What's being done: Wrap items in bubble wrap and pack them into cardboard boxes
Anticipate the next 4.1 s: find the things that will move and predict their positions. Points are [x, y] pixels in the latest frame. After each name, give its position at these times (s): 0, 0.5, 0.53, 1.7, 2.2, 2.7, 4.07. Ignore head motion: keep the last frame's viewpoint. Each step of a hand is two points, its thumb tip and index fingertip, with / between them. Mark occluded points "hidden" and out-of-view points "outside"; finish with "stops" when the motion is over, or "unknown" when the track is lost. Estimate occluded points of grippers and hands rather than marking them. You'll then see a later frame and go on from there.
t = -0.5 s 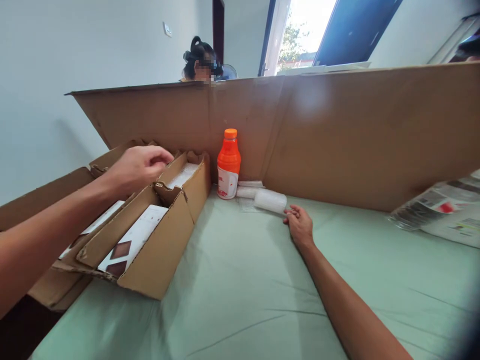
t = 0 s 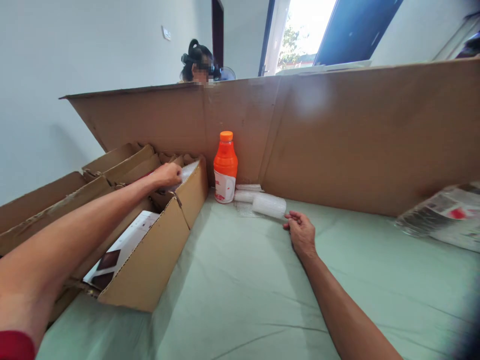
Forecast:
flat bubble wrap sheet: [185, 173] [239, 193] [233, 193] [243, 202] [255, 203] stops
small bubble wrap piece: hidden hidden hidden hidden [150, 164] [241, 221] hidden
left hand: [185, 177]/[182, 175] [225, 207]/[228, 204] [222, 206]/[226, 201] [165, 177]/[162, 174] [153, 167]/[144, 168] [224, 228]/[221, 227] [125, 173]/[118, 175]
right hand: [289, 219]/[289, 213] [237, 196]/[239, 184] [241, 193]/[242, 184] [250, 218]/[250, 210] [250, 218]/[251, 209] [234, 218]/[229, 202] [242, 214]/[246, 201]

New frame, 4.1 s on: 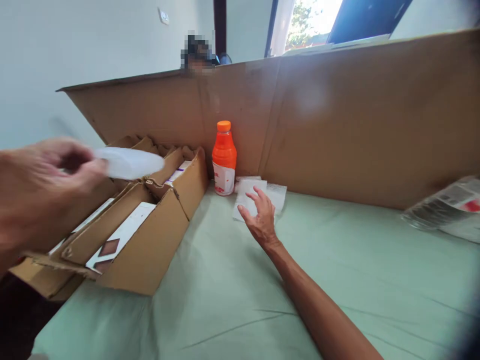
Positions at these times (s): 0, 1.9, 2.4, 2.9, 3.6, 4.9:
white bubble wrap piece: [127, 163] [258, 196] [264, 197] stops
left hand: [117, 164]/[112, 166] [144, 156]/[132, 160] unknown
right hand: [240, 205]/[244, 192] [248, 202]/[248, 194] [250, 201]/[251, 191] [258, 198]/[255, 192] [241, 208]/[237, 206] [249, 204]/[247, 196]

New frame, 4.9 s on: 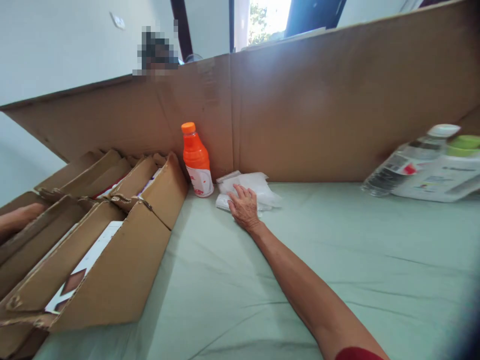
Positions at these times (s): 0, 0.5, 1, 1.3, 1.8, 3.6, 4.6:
open cardboard box holding a white and brown carton: [101, 268] [101, 268] [101, 268] [101, 268] [101, 268] [101, 268] [202, 288]
long bubble wrap sheet: hidden hidden [150, 181] [259, 194] [248, 191] [242, 192] [242, 192]
right hand: [230, 201]/[226, 194] [230, 204]/[226, 204] [260, 179]/[252, 171] [287, 185]/[284, 179] [259, 193]/[259, 187] [141, 223]/[123, 211] [277, 330]/[259, 295]

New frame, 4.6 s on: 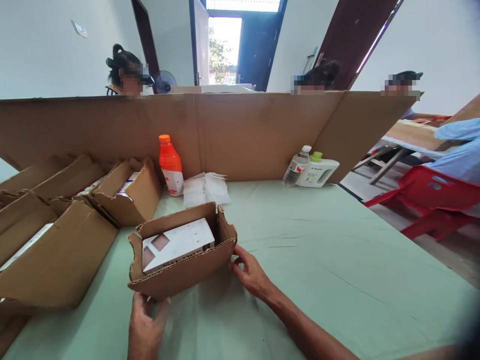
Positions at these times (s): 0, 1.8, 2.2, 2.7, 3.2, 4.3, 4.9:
open cardboard box holding a white and brown carton: [182, 252] [231, 239] [226, 239] [216, 241] [206, 217] stops
long bubble wrap sheet: [210, 189] [191, 186] [221, 159] [278, 220] [278, 220] [278, 220] [262, 272]
left hand: [168, 291]/[155, 280] [187, 267]/[187, 261] [188, 270]/[185, 261] [189, 276]/[181, 265] [193, 244]/[184, 236] [192, 321]/[194, 307] [200, 331]/[204, 319]
right hand: [231, 261]/[221, 246] [205, 186]/[193, 185] [236, 152]/[236, 151] [296, 240]/[295, 234] [236, 238]/[236, 224] [302, 222]/[297, 219] [277, 306]/[274, 299]

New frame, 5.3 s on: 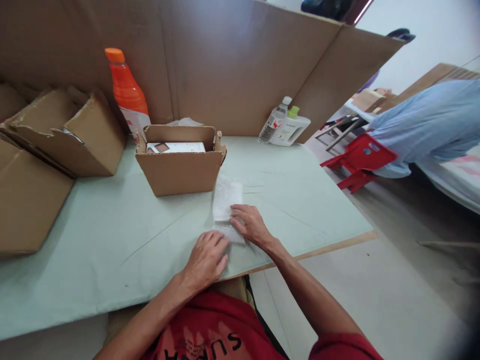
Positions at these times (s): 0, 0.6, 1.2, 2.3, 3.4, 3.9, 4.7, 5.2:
long bubble wrap sheet: [227, 208] [230, 218] [257, 254] [220, 254] [237, 218] [232, 224] [235, 230] [233, 237]
left hand: [221, 254]/[228, 244] [219, 258]/[226, 252] [244, 277]/[247, 264] [213, 283]/[217, 268] [218, 230]/[215, 220] [213, 255]/[223, 234] [217, 257]/[226, 242] [215, 241]/[215, 229]
right hand: [233, 219]/[231, 217] [238, 202]/[240, 198] [291, 240]/[300, 240] [238, 216]/[241, 203] [232, 258]/[228, 246] [237, 244]/[232, 246] [240, 251]/[231, 245] [235, 256]/[229, 243]

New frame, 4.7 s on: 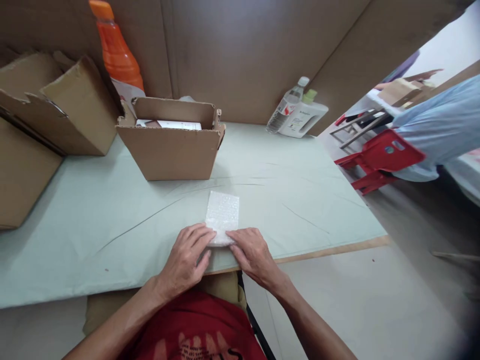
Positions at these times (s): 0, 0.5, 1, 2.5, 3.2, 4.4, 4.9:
open cardboard box holding a white and brown carton: [172, 140] [172, 140] [172, 140] [172, 140] [172, 140] [217, 146] [212, 176]
long bubble wrap sheet: [222, 220] [219, 226] [200, 244] [218, 103] [210, 127] hidden [243, 189]
left hand: [205, 249]/[216, 234] [205, 231]/[207, 220] [199, 251]/[199, 231] [171, 179]/[174, 177] [175, 189]/[180, 186] [184, 165]/[180, 154] [171, 184]/[163, 176]
right hand: [231, 245]/[222, 237] [225, 250]/[221, 235] [211, 250]/[206, 241] [226, 96]/[231, 103] [212, 119]/[215, 121] [235, 169]/[240, 168] [235, 222]/[253, 193]

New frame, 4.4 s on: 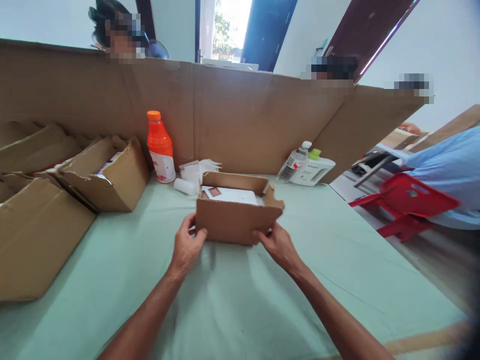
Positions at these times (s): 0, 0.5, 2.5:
open cardboard box holding a white and brown carton: [235, 210] [233, 244] [361, 194]
left hand: [205, 231]/[200, 216] [192, 253]/[182, 239] [263, 287]/[271, 272]
right hand: [254, 232]/[258, 230] [261, 302]/[278, 265] [331, 225]/[343, 223]

